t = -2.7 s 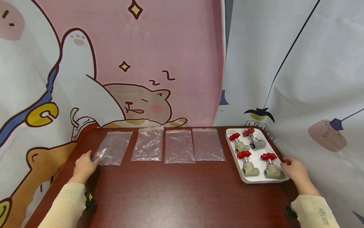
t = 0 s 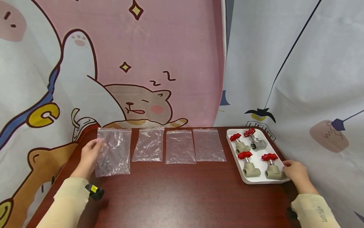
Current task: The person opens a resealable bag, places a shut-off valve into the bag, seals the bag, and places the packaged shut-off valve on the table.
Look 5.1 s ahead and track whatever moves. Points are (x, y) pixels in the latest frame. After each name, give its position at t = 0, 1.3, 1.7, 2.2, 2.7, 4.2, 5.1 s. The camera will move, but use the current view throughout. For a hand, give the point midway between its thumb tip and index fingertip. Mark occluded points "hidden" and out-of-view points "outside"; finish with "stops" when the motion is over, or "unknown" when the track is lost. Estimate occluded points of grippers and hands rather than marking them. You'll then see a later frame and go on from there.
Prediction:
clear resealable plastic bag: (114, 152) (133, 145) (145, 149) (155, 154) (161, 158) (163, 170) (164, 170)
left hand: (105, 140) (125, 134) (138, 137) (152, 142) (160, 148) (172, 155) (170, 157)
right hand: (291, 165) (289, 164) (264, 150) (217, 147) (193, 149) (183, 164) (184, 162)

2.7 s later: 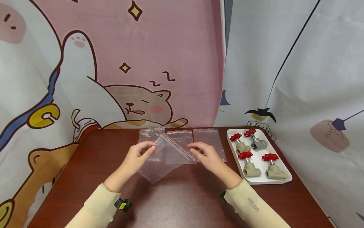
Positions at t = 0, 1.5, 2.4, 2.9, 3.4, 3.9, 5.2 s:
clear resealable plastic bag: (161, 158) (163, 170) (163, 170) (163, 171) (166, 173) (165, 171) (158, 167)
left hand: (160, 148) (171, 155) (170, 157) (170, 157) (169, 162) (167, 146) (175, 155)
right hand: (193, 149) (183, 164) (183, 162) (180, 163) (188, 159) (186, 160) (172, 167)

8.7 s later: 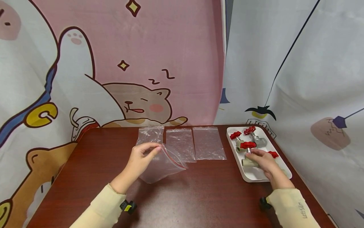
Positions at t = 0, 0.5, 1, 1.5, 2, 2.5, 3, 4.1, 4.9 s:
beige shut-off valve with red handle: (250, 156) (245, 152) (232, 152) (220, 153) (211, 152) (198, 152) (189, 150) (187, 159) (184, 157)
left hand: (165, 149) (165, 149) (166, 149) (167, 149) (170, 147) (173, 145) (173, 145) (174, 147) (177, 149)
right hand: (252, 153) (249, 147) (235, 149) (225, 153) (216, 152) (203, 152) (193, 152) (190, 162) (189, 156)

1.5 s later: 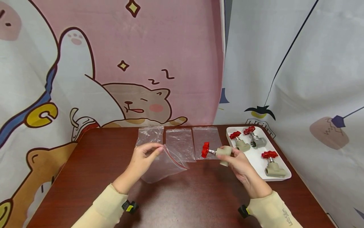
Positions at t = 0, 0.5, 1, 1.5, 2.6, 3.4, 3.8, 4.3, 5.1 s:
beige shut-off valve with red handle: (219, 153) (210, 152) (197, 151) (188, 149) (185, 158) (182, 156) (181, 157) (176, 163) (174, 164)
left hand: (167, 149) (170, 147) (172, 144) (173, 144) (173, 147) (177, 148) (179, 149) (178, 147) (175, 148)
right hand: (224, 152) (216, 151) (202, 151) (192, 152) (190, 161) (188, 155) (186, 155) (178, 162) (181, 163)

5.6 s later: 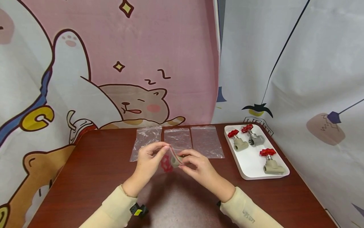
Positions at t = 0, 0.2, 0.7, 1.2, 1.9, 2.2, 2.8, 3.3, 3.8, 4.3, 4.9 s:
clear resealable plastic bag: (163, 164) (163, 165) (164, 165) (166, 165) (169, 168) stops
beige shut-off valve with red handle: (172, 162) (170, 163) (171, 166) (170, 169) (168, 171) stops
left hand: (173, 147) (171, 146) (168, 147) (167, 148) (173, 154) (173, 155) (174, 155) (173, 156) stops
right hand: (184, 166) (185, 165) (189, 163) (191, 161) (181, 154) (177, 157) (176, 157) (177, 158) (180, 160) (181, 160) (184, 162)

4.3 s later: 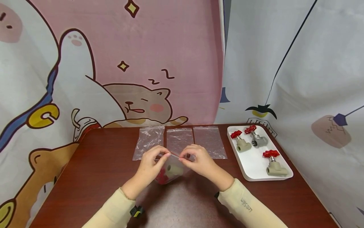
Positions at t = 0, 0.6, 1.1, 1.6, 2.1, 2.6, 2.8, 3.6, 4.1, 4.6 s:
left hand: (174, 155) (173, 155) (172, 155) (171, 154) (170, 153) (169, 153) (169, 152) (169, 153) (169, 152) (165, 152)
right hand: (183, 160) (187, 162) (188, 162) (190, 162) (194, 163) (197, 164) (197, 165) (199, 165) (214, 161) (278, 152)

